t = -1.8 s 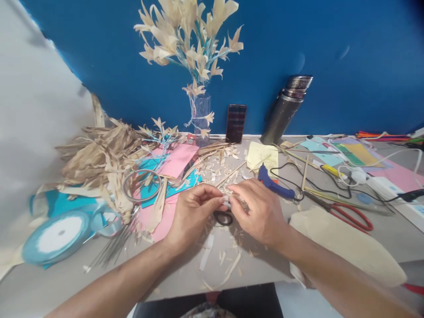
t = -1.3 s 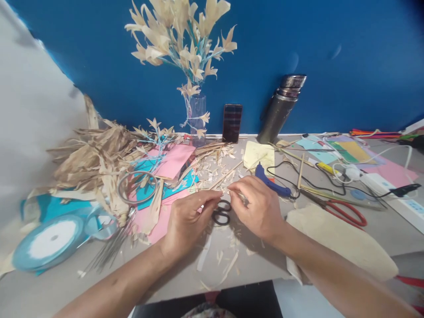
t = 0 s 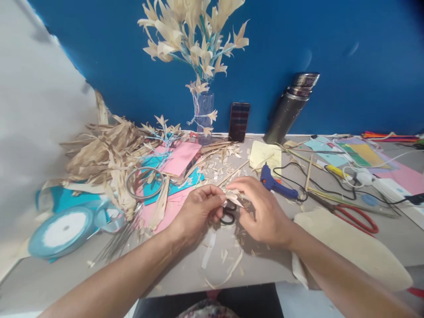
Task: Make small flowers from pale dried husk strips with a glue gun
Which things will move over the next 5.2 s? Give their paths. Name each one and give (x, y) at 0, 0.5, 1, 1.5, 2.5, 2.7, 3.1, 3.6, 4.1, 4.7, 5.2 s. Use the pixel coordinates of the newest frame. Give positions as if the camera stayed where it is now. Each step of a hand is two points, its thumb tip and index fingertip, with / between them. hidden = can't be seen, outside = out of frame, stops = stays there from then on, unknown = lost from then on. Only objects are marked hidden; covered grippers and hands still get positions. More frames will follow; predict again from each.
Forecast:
small pale husk flower: (231, 197) (231, 198) (230, 194) (228, 191) (221, 187) (220, 187) (225, 188) (235, 194) (237, 196) (234, 198) (238, 200)
short white strip: hidden hidden hidden (228, 200) (223, 205) (221, 210) (216, 246) stops
left hand: (229, 196)/(224, 200) (232, 200)/(227, 200) (229, 195)/(223, 195) (229, 194)/(224, 194) (222, 187)/(218, 189) (220, 186)/(216, 189) (223, 189)/(217, 192) (232, 198)/(229, 195) (236, 207)/(231, 197) (231, 198)/(224, 191) (233, 203)/(223, 192)
right hand: (243, 206)/(227, 191) (237, 198)/(233, 199) (237, 202)/(234, 182) (230, 203)/(233, 210) (228, 214)/(233, 222) (225, 219)/(235, 230) (238, 202)/(234, 187) (237, 200)/(231, 184) (240, 198)/(233, 187) (239, 205)/(234, 173) (229, 211)/(234, 174)

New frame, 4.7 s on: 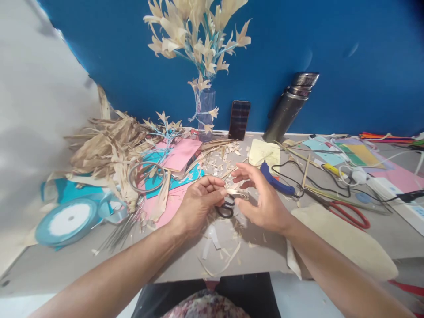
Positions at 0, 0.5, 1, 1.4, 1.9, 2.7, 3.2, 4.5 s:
small pale husk flower: (233, 192) (237, 193) (233, 194) (232, 191) (230, 196) (230, 188) (229, 194) (226, 197)
left hand: (230, 191)/(223, 186) (232, 196)/(222, 186) (231, 199)/(223, 187) (230, 193)/(223, 186) (227, 194)/(221, 184) (226, 186)/(223, 192) (229, 195)/(225, 199) (228, 200)/(226, 201)
right hand: (237, 199)/(234, 168) (228, 204)/(234, 169) (234, 197)/(232, 177) (236, 195)/(231, 176) (236, 200)/(235, 175) (243, 194)/(235, 180) (239, 196)/(231, 187) (234, 197)/(229, 200)

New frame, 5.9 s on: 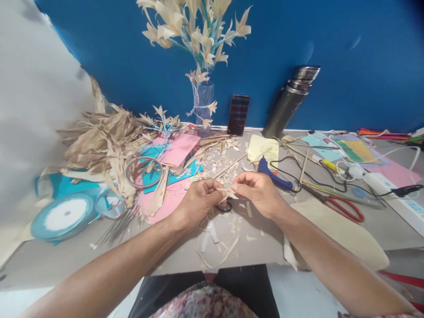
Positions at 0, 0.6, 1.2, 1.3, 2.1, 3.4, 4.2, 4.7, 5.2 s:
small pale husk flower: (229, 193) (224, 185) (225, 191) (226, 191) (227, 193) (225, 197) (221, 174) (220, 175) (213, 153)
left hand: (230, 193)/(225, 195) (224, 186)/(220, 188) (227, 189)/(224, 194) (227, 190)/(224, 195) (227, 191)/(227, 197) (223, 189)/(222, 197) (224, 179)/(217, 181) (222, 179)/(216, 178) (217, 161)/(215, 169)
right hand: (231, 187)/(232, 188) (227, 192)/(230, 189) (233, 191)/(231, 194) (234, 191)/(231, 193) (234, 195)/(233, 199) (231, 199)/(231, 202) (237, 174)/(238, 185) (233, 183)/(235, 187) (246, 158)/(245, 163)

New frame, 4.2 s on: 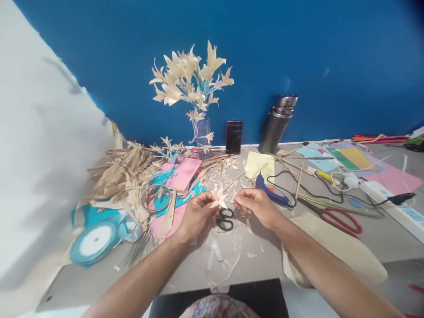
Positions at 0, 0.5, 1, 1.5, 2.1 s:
small pale husk flower: (220, 198) (220, 199) (210, 186) (223, 199) (230, 197)
left hand: (223, 203)/(218, 204) (221, 203)/(216, 202) (214, 193)/(213, 198) (232, 211)/(225, 208) (232, 209)/(233, 202)
right hand: (234, 197)/(236, 205) (231, 205)/(234, 208) (239, 183)/(240, 186) (231, 219)/(231, 212) (234, 205)/(237, 211)

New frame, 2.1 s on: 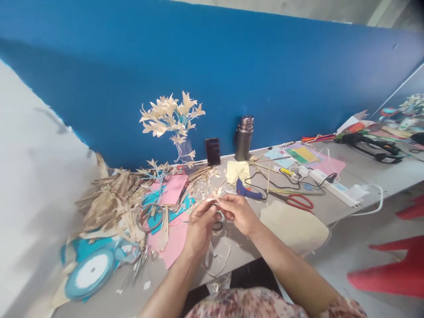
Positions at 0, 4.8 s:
right hand: (218, 203)/(221, 208) (257, 165)/(251, 162)

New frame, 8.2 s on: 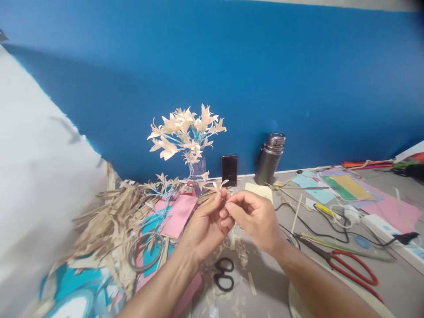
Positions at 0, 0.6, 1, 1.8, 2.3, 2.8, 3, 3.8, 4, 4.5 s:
small pale husk flower: (219, 186) (218, 189) (218, 191) (220, 190) (221, 189) (222, 189) (221, 190) (221, 194) (217, 191) (222, 208)
left hand: (222, 193)/(226, 193) (226, 197)/(227, 196) (230, 200)/(230, 201) (225, 196)/(230, 197) (227, 199)/(230, 198) (226, 198)/(231, 199) (227, 199)/(231, 199) (231, 200)/(233, 202) (225, 199)/(227, 203) (229, 210)/(230, 222)
right hand: (226, 205)/(227, 210) (226, 205)/(227, 212) (227, 206)/(229, 213) (230, 208)/(231, 216) (229, 209)/(233, 216) (231, 210)/(233, 217) (231, 211)/(234, 218) (229, 203)/(233, 215) (225, 207)/(229, 215) (227, 213)/(230, 219)

